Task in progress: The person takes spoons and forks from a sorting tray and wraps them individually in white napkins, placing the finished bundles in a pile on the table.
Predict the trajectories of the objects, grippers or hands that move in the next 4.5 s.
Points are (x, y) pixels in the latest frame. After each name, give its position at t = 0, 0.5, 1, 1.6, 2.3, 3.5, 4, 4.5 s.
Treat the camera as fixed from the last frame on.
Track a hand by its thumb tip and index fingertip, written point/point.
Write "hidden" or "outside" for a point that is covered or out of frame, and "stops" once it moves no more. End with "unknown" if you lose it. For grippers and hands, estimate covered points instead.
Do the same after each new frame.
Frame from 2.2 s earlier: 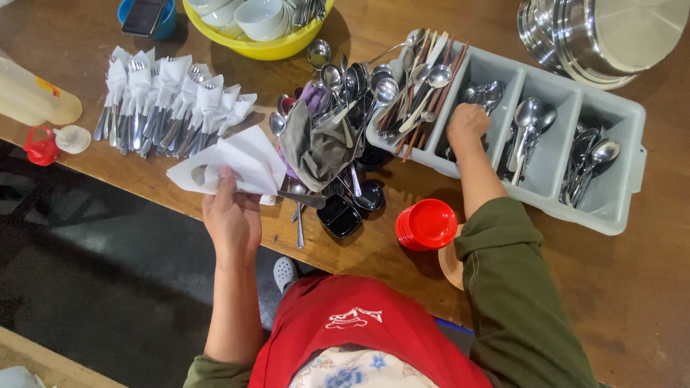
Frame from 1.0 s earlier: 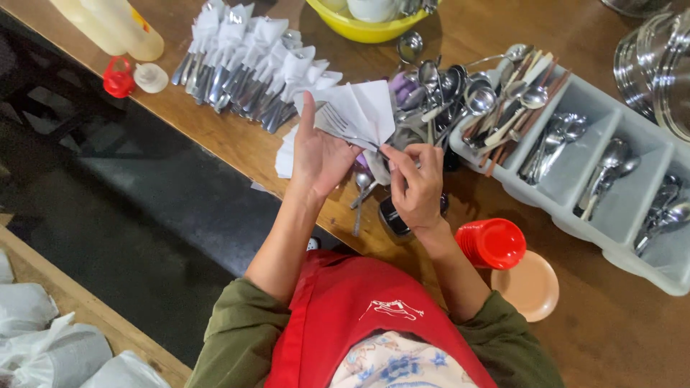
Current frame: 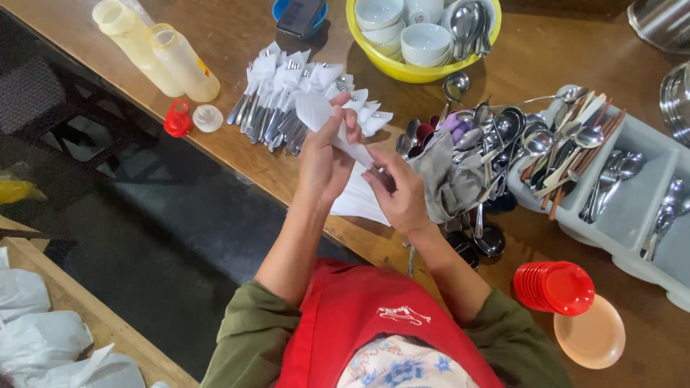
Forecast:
white napkin folded around a spoon: (332, 124) (318, 121) (285, 99) (235, 135) (243, 165) (263, 135) (293, 122) (344, 89)
left hand: (336, 108)/(346, 93) (345, 137)/(353, 126) (318, 133)/(328, 135) (285, 161)/(293, 160) (290, 193)/(298, 192) (299, 169)/(309, 172) (314, 163)/(325, 167) (361, 110)/(352, 112)
right hand: (367, 172)/(370, 145) (362, 156)/(361, 147) (333, 168)/(336, 164) (293, 187)/(285, 169) (300, 215)/(274, 213) (315, 189)/(311, 176) (325, 189)/(308, 186) (392, 183)/(402, 164)

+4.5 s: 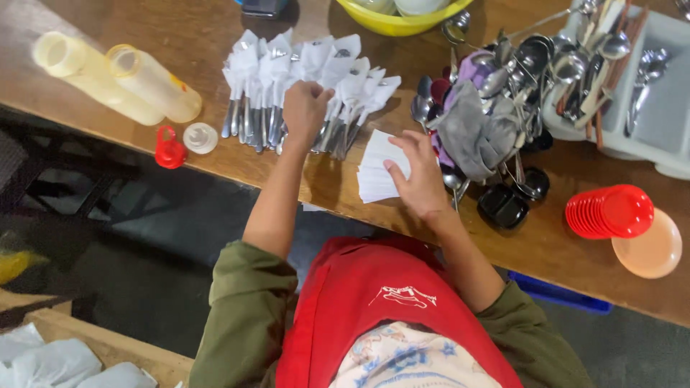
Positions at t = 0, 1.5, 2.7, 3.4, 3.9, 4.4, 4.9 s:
white paper napkin: (386, 154) (318, 122) (343, 140) (340, 160) (356, 131) (338, 109) (358, 154)
left hand: (331, 91)/(322, 96) (325, 135)/(278, 103) (363, 173)/(336, 142) (332, 159)/(340, 149) (332, 151)/(334, 143) (306, 123)/(309, 120) (303, 144)/(310, 131)
right hand: (387, 164)/(392, 141) (324, 143)/(336, 135) (346, 154)/(349, 158) (346, 171)/(360, 170) (393, 78)/(394, 82) (376, 117)/(378, 101) (394, 107)/(390, 94)

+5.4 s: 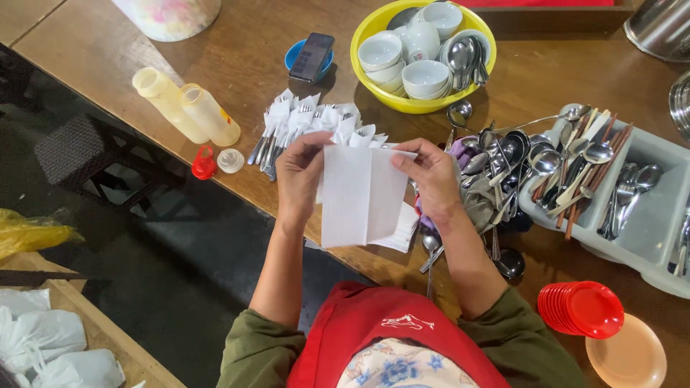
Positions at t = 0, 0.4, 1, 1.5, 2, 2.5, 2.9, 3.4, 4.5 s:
white paper napkin: (364, 194) (377, 165) (379, 148) (385, 160) (393, 158) (398, 156) (392, 167) (383, 165) (346, 173)
left hand: (328, 152)/(330, 142) (346, 163)/(366, 165) (343, 164)/(352, 150) (342, 170)/(359, 162) (364, 178)/(361, 152) (356, 167)/(362, 153) (326, 155)/(349, 150) (356, 183)/(360, 175) (327, 206)/(331, 194)
right hand: (394, 160)/(395, 150) (402, 163)/(405, 158) (426, 141)/(437, 112) (427, 147)/(427, 138) (421, 143)/(434, 141) (425, 143)/(435, 118) (420, 151)/(425, 142) (413, 145)/(415, 140) (370, 221)/(353, 218)

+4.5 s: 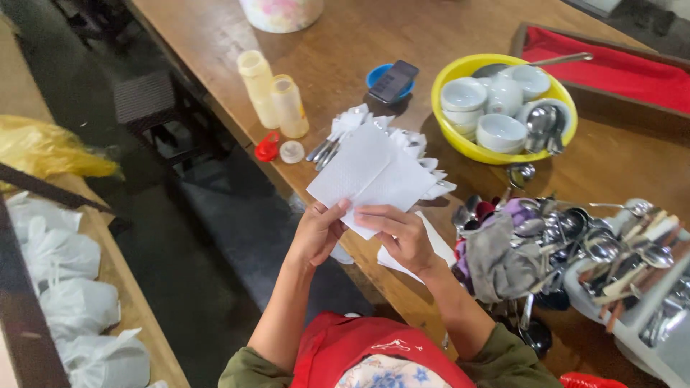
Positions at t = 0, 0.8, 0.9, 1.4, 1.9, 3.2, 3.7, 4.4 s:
white paper napkin: (370, 179) (338, 176) (338, 176) (321, 168) (380, 184) (482, 252) (516, 243) (539, 215)
left hand: (342, 203)/(350, 194) (316, 212)/(332, 202) (326, 219)/(332, 202) (307, 198)/(315, 188) (336, 219)/(357, 210) (489, 264)/(481, 245) (521, 256)/(513, 240) (546, 236)/(535, 211)
right hand: (376, 229)/(361, 219) (349, 207)/(348, 202) (347, 204)/(347, 201) (375, 194)/(380, 184) (389, 206)/(388, 192) (503, 263)/(500, 248) (563, 256)/(558, 253) outside

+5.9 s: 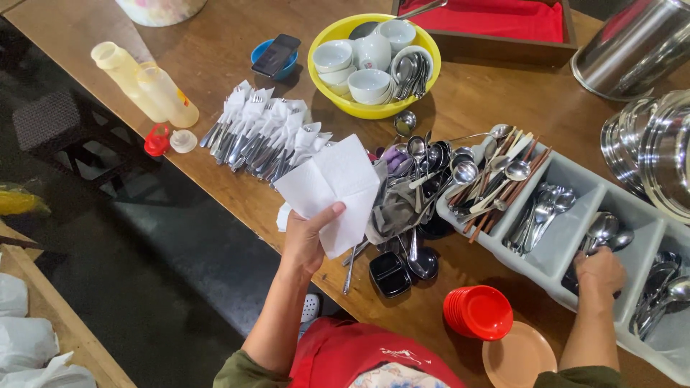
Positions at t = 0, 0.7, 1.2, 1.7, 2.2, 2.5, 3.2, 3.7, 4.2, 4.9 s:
metal soup spoon: hidden hidden hidden hidden hidden hidden hidden hidden (561, 189) (565, 176)
right hand: (576, 249)/(594, 249) (580, 244)/(593, 245) (516, 199)/(518, 191) (523, 216)/(547, 205) (517, 219)/(553, 208) (517, 222)/(544, 216) (524, 226)/(539, 222) (539, 215)/(555, 210) (551, 196)/(550, 196) (548, 183)/(554, 182)

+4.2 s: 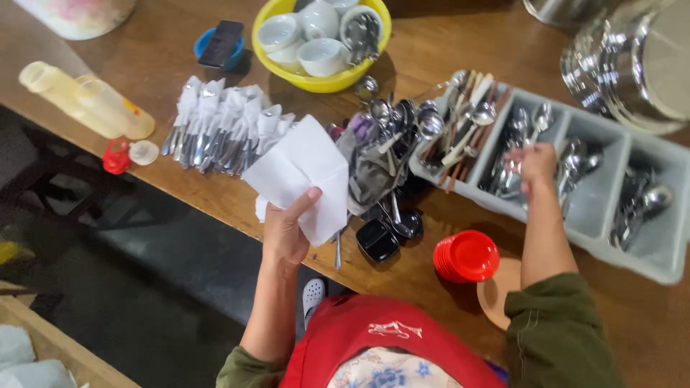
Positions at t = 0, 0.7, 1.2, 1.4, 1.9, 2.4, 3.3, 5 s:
white paper napkin: (302, 178) (300, 174) (286, 180) (281, 181) (256, 199) (234, 253) (189, 273) (258, 281)
metal soup spoon: (536, 135) (538, 121) (541, 111) (485, 93) (271, 209) (234, 259) (184, 286) (253, 300)
left hand: (315, 193)/(307, 174) (316, 190)/(307, 170) (299, 195)/(291, 177) (292, 196)/(283, 179) (267, 221)/(261, 206) (235, 267)/(233, 259) (187, 300)/(188, 284) (240, 297)/(254, 287)
right hand: (527, 144)/(527, 143) (522, 131)/(528, 129) (532, 138)/(532, 137) (490, 124)/(486, 129) (309, 217)/(296, 177) (267, 261)/(265, 257) (221, 286)/(224, 287) unknown

